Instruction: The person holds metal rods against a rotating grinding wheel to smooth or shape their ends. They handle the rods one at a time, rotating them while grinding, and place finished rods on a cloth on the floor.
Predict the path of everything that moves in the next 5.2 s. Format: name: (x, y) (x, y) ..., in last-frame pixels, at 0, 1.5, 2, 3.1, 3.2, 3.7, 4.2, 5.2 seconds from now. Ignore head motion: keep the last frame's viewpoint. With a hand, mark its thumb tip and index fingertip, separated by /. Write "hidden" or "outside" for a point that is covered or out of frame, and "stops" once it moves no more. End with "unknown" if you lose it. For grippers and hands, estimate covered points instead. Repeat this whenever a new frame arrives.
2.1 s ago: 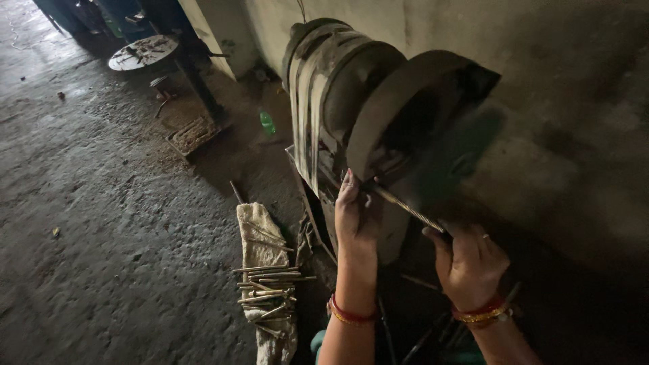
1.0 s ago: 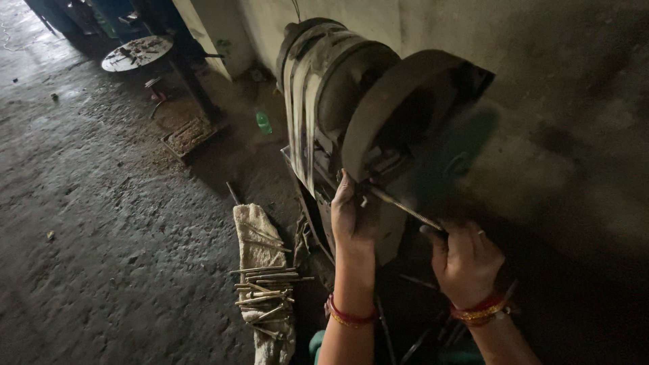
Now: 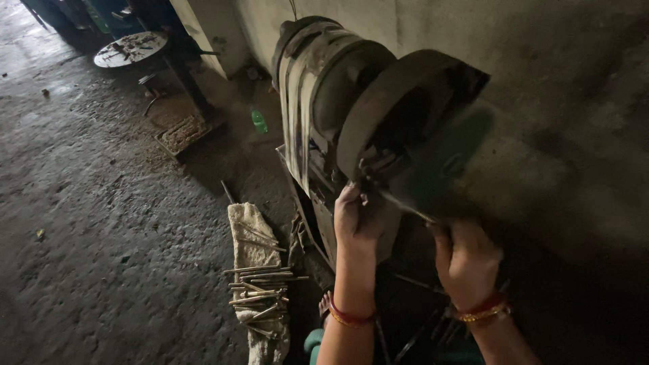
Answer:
left hand: (355, 180)/(362, 171) (358, 184)/(362, 168) (341, 173)/(349, 165) (340, 170)/(350, 162) (340, 169)/(350, 161) (341, 170)/(349, 155) (346, 168)/(356, 160) (353, 170)/(363, 162)
right hand: (434, 224)/(450, 227) (434, 221)/(446, 221) (422, 232)/(433, 220) (420, 226)/(435, 219) (421, 226)/(435, 220) (414, 227)/(428, 225) (415, 227)/(429, 227) (423, 226)/(434, 226)

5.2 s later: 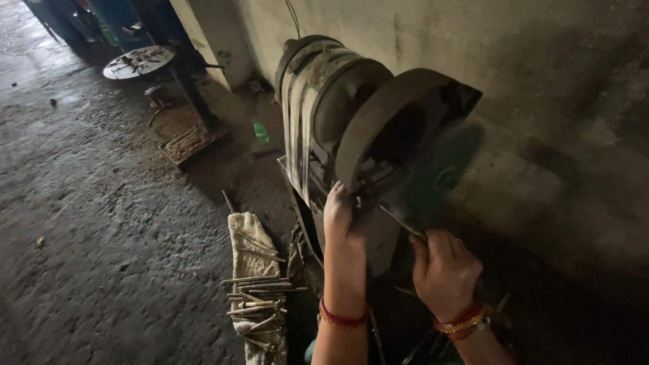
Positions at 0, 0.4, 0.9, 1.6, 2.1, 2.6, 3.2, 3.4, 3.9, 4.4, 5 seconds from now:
left hand: (350, 181)/(359, 173) (346, 182)/(355, 172) (350, 181)/(356, 170) (353, 179)/(359, 171) (347, 183)/(354, 166) (345, 180)/(353, 169) (347, 182)/(352, 170) (347, 181)/(352, 167) (347, 180)/(350, 170) (346, 179)/(352, 166) (341, 178)/(350, 163)

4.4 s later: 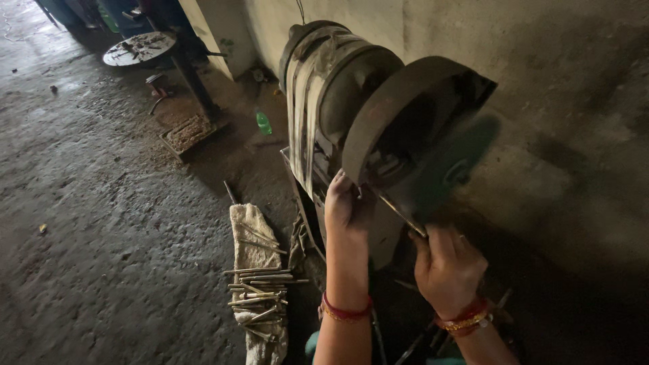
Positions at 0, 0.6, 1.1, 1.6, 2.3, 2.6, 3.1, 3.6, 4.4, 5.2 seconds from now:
brass metal rod: (391, 207) (390, 206) (403, 204) (392, 211) (396, 207) (397, 207) (404, 214) (390, 208) (397, 210) (397, 206)
left hand: (352, 171)/(358, 158) (348, 170)/(357, 154) (359, 175)/(365, 163) (352, 179)/(356, 168) (352, 180)/(358, 167) (354, 178)/(360, 166) (358, 174)/(369, 168) (351, 173)/(359, 158) (357, 176)/(365, 159) (360, 174)/(369, 161)
right hand: (419, 231)/(430, 227) (415, 233)/(430, 225) (435, 224)/(446, 231) (415, 240)/(431, 228) (423, 228)/(435, 227) (421, 230)/(435, 227) (428, 232)/(440, 230) (417, 234)/(431, 232) (420, 233)/(432, 234) (426, 233)/(431, 247)

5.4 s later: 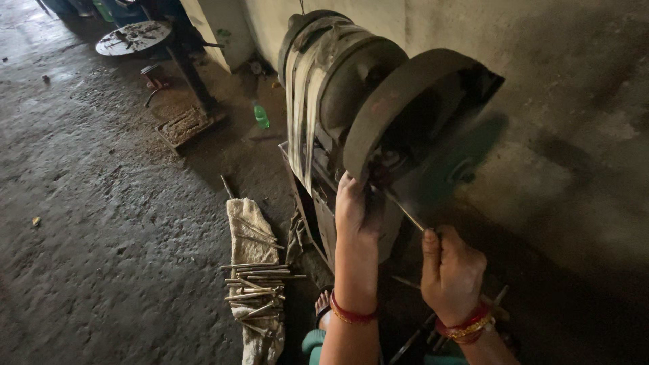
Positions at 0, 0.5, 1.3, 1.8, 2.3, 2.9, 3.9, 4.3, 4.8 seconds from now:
brass metal rod: (398, 204) (401, 205) (405, 206) (405, 207) (397, 231) (471, 328) (422, 238) (431, 236) (424, 229)
left hand: (362, 170)/(370, 154) (365, 169)/(371, 154) (369, 167)/(368, 153) (370, 170)/(370, 157) (335, 188)/(353, 177) (413, 357)/(446, 332) (443, 254)/(451, 255) (444, 242)/(459, 229) (440, 234)/(456, 213)
right hand: (429, 232)/(431, 250) (435, 230)/(428, 247) (441, 227)/(433, 257) (443, 226)/(436, 259) (442, 256)/(438, 259) (531, 294)/(506, 291) (461, 276)/(478, 255) (468, 274)/(470, 257) (465, 266)/(465, 252)

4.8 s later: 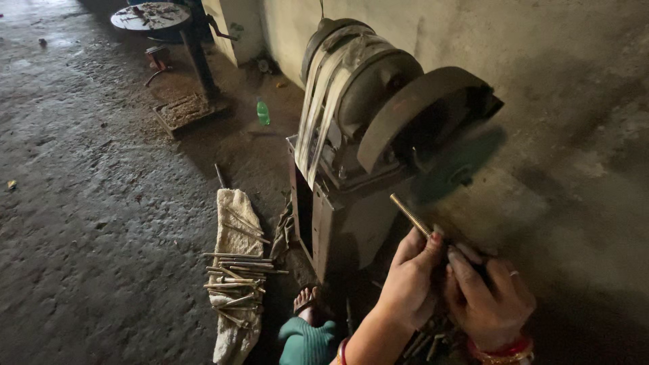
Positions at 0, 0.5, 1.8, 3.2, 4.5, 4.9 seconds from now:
brass metal rod: (421, 226) (426, 228) (426, 226) (426, 229) (432, 236) (433, 236)
left hand: (436, 229)/(451, 214) (441, 231)/(457, 214) (443, 231)/(453, 224) (438, 226)/(457, 214) (452, 238)/(463, 231) (451, 235)/(465, 229)
right hand: (452, 263)/(454, 250) (457, 267)/(458, 254) (437, 251)/(438, 238) (451, 266)/(456, 253) (460, 273)/(469, 264) (457, 270)/(467, 264)

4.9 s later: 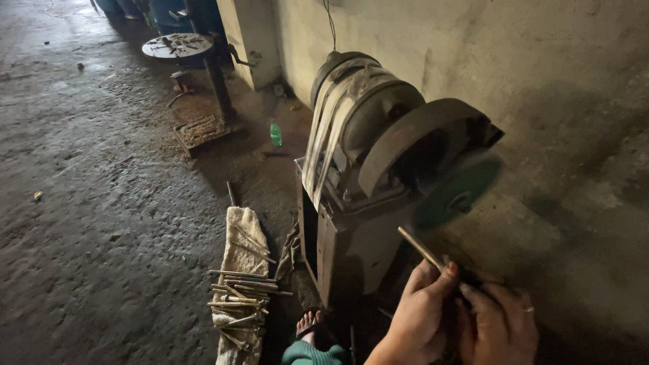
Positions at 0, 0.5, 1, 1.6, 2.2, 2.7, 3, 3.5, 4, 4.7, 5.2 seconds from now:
brass metal rod: (434, 262) (427, 257) (435, 259) (439, 264) (427, 261) (430, 261) (429, 263) (434, 263) (439, 265) (409, 304) (390, 260)
left hand: (451, 261)/(465, 256) (447, 264)/(458, 246) (450, 268)/(455, 247) (454, 266)/(460, 246) (451, 266)/(449, 259) (445, 266)/(448, 247) (445, 264)/(451, 258) (449, 266)/(456, 256) (456, 271)/(458, 251) (415, 323)/(417, 315) (397, 272)/(397, 266)
right hand: (459, 297)/(468, 291) (460, 311)/(467, 287) (476, 292)/(473, 284) (482, 292)/(478, 288) (461, 314)/(466, 282) (459, 313)/(464, 286) (461, 302)/(461, 284) (472, 295)/(466, 283) (492, 302)/(487, 291) (403, 337)/(376, 321) (372, 294)/(359, 274)

